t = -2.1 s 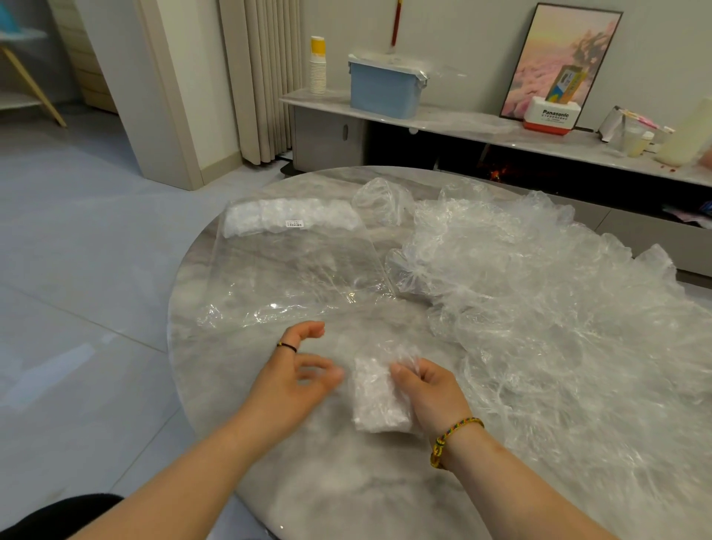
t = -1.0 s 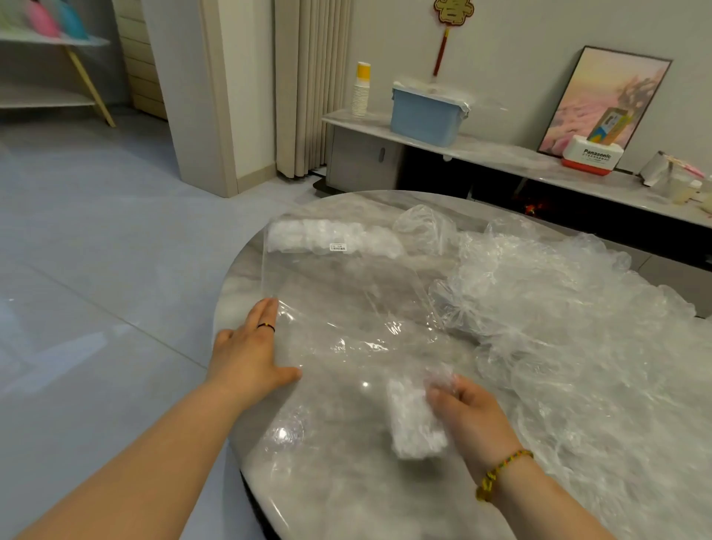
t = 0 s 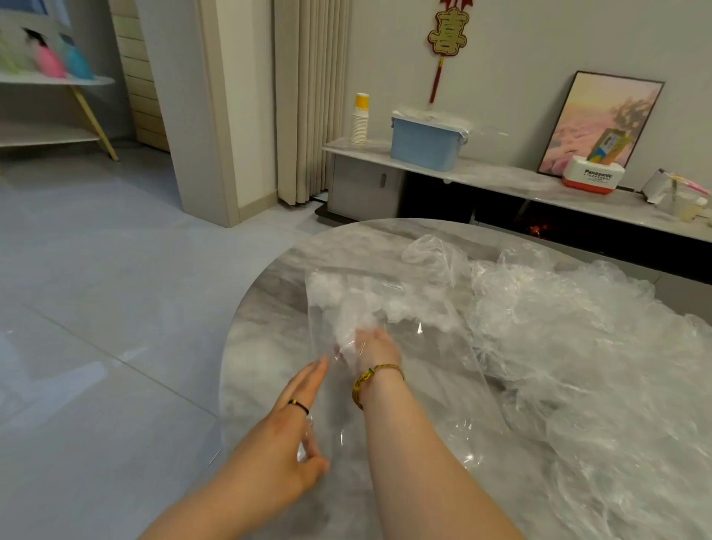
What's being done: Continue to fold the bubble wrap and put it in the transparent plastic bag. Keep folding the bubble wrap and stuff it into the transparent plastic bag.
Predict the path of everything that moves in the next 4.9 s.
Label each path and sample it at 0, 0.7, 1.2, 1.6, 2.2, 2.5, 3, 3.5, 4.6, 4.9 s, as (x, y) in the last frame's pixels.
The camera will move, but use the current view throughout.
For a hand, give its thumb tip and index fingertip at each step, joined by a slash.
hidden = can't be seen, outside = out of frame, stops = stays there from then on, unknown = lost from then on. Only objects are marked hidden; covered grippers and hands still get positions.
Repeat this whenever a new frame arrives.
transparent plastic bag with barcode label: (384, 362) (392, 364) (379, 376) (377, 379) (369, 383) (355, 388) (383, 384) (380, 392) (368, 367) (367, 377)
piece of clear bubble wrap: (354, 323) (346, 358) (339, 384) (338, 366) (305, 323) (284, 334) (289, 325) (297, 335) (293, 316) (293, 316)
left hand: (325, 451)/(332, 359) (318, 442)/(319, 356) (307, 503)/(313, 467) (296, 372)/(303, 388) (310, 410)/(302, 436) (238, 309)/(253, 316) (268, 311)/(299, 321) (295, 332)/(301, 335) outside/(373, 493) (347, 465)/(355, 424)
right hand: (352, 332)/(347, 327) (326, 374)/(332, 359) (356, 383)/(356, 385) (349, 362)/(352, 366) (319, 327)/(325, 320) (292, 328)/(293, 319) (292, 321)/(287, 319) (306, 333)/(299, 315) (387, 459)/(373, 406) (504, 536)/(494, 479)

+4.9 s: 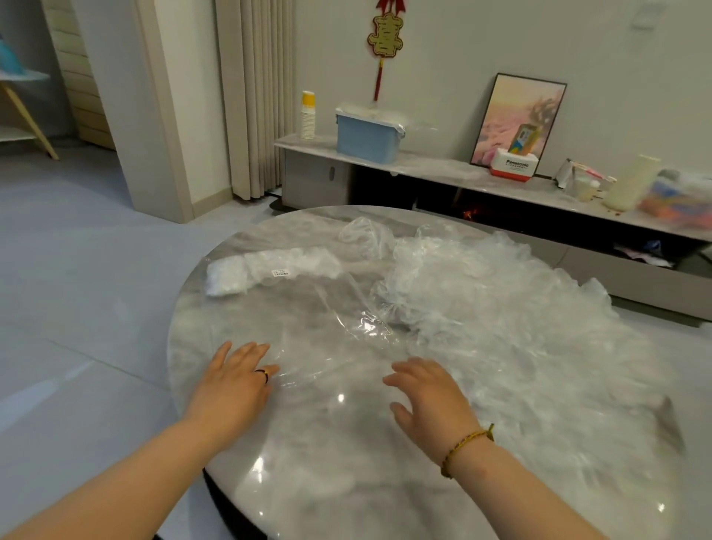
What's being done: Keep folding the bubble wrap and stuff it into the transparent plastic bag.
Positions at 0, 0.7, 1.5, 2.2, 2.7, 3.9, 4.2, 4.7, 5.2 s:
piece of clear bubble wrap: hidden (441, 361) (371, 432) (380, 441) (376, 435) (382, 422) (380, 416) (371, 428) (380, 437)
left hand: (274, 387)/(283, 358) (314, 396)/(320, 354) (282, 504)/(315, 474) (334, 465)/(307, 466) (326, 476)/(349, 463) (364, 453)/(363, 465) (335, 418)/(338, 432) (337, 423)/(339, 408) (350, 442)/(366, 432)
right hand: (385, 416)/(382, 381) (438, 357)/(438, 358) (385, 520)/(385, 466) (441, 504)/(449, 509) (409, 481)/(396, 491) (403, 454)/(402, 462) (422, 438)/(424, 446) (392, 427)/(398, 433) (395, 426)/(401, 395)

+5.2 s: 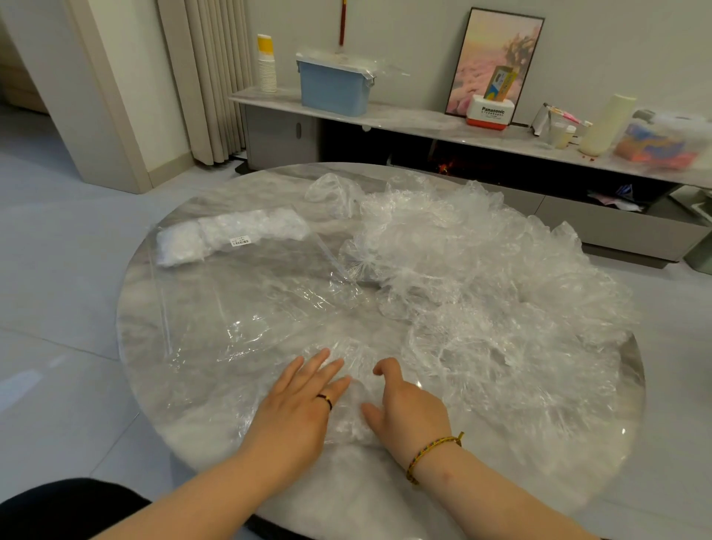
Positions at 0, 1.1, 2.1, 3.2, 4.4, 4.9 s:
piece of clear bubble wrap: (347, 395) (347, 399) (333, 429) (325, 437) (333, 405) (334, 396)
left hand: (314, 402)/(334, 391) (326, 386)/(331, 384) (303, 404)/(328, 363) (307, 405)/(316, 386) (303, 412)/(333, 393) (285, 438)/(339, 378)
right hand: (362, 383)/(367, 352) (360, 358)/(364, 340) (378, 404)/(364, 418) (342, 474)/(356, 447) (312, 477)/(312, 432) (349, 397)/(354, 412)

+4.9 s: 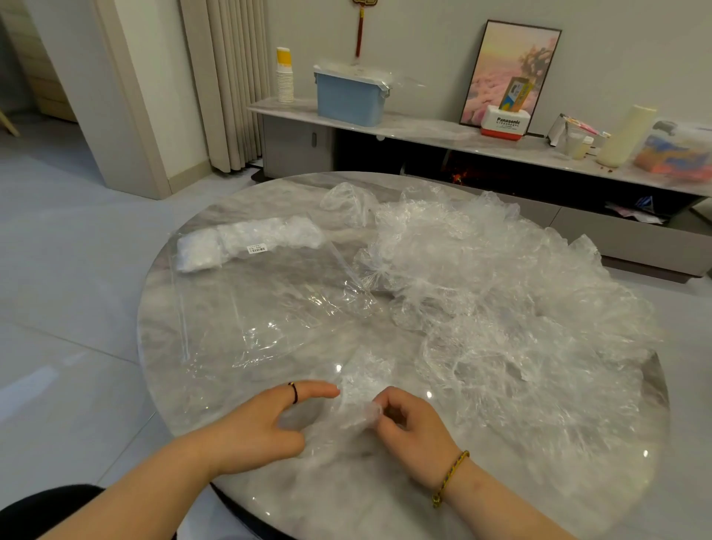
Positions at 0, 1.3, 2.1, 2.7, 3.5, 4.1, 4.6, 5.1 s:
piece of clear bubble wrap: (349, 406) (358, 390) (357, 403) (361, 401) (353, 388) (352, 381) (363, 374) (362, 382)
left hand: (301, 447)/(355, 389) (342, 389)/(337, 382) (368, 422)/(354, 409) (363, 428)/(360, 370) (343, 383)/(329, 351) (334, 382)/(337, 374) (283, 340)/(291, 349) (267, 364)/(266, 348)
right hand: (363, 408)/(368, 423) (367, 384)/(380, 394) (369, 386)/(354, 357) (379, 380)/(372, 354) (367, 373)/(367, 367) (356, 368)/(351, 373) (371, 353)/(368, 360) (371, 357)/(362, 362)

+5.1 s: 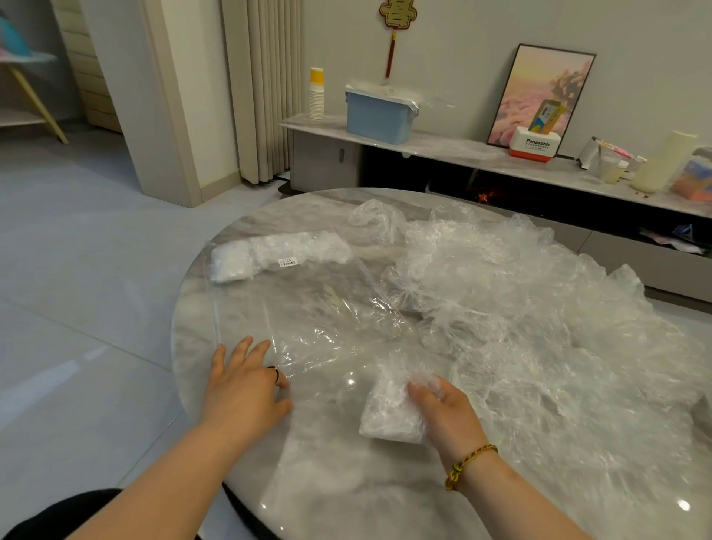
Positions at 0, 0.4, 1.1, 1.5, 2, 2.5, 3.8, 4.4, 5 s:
transparent plastic bag with barcode label: (295, 306) (293, 304) (302, 314) (312, 320) (309, 330) (305, 328) (317, 343) (314, 337) (314, 331)
piece of clear bubble wrap: (393, 406) (337, 332) (296, 387) (300, 405) (320, 378) (329, 361) (310, 301) (291, 274) (275, 269)
left hand: (296, 381)/(295, 364) (300, 390)/(290, 353) (279, 389)/(257, 324) (293, 404)/(301, 369) (294, 434)/(290, 359) (311, 432)/(325, 380) (292, 381)/(342, 343) (269, 249)/(270, 244) (287, 269)/(275, 285)
right hand: (403, 381)/(394, 386) (351, 328)/(343, 322) (333, 375)/(338, 387) (334, 383)/(338, 396) (344, 367)/(338, 367) (349, 365)/(334, 360) (334, 307)/(332, 307) (319, 290)/(326, 280) (299, 279)/(300, 278)

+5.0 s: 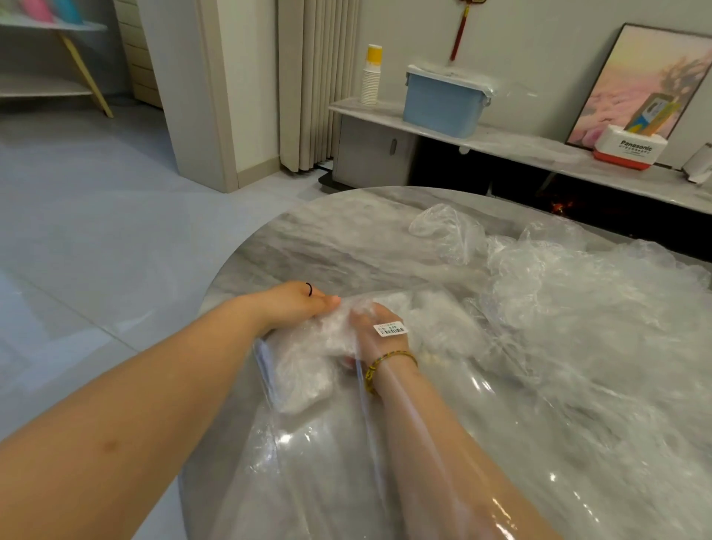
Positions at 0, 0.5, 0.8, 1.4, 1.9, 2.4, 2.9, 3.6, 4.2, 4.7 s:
transparent plastic bag with barcode label: (384, 412) (383, 400) (373, 384) (371, 385) (438, 514) stops
piece of clear bubble wrap: (345, 332) (345, 319) (332, 297) (332, 297) hidden hidden hidden hidden hidden hidden
piece of clear bubble wrap: hidden hidden hidden hidden hidden (682, 526) outside outside outside outside
left hand: (340, 296)/(323, 319) (337, 313)/(310, 318) (316, 278)/(303, 273) (296, 345)/(296, 310) outside outside/(355, 536) outside outside outside outside
right hand: (353, 310)/(357, 313) (350, 319)/(355, 307) (333, 346)/(329, 325) (336, 383)/(336, 330) outside outside/(624, 515) outside outside outside outside

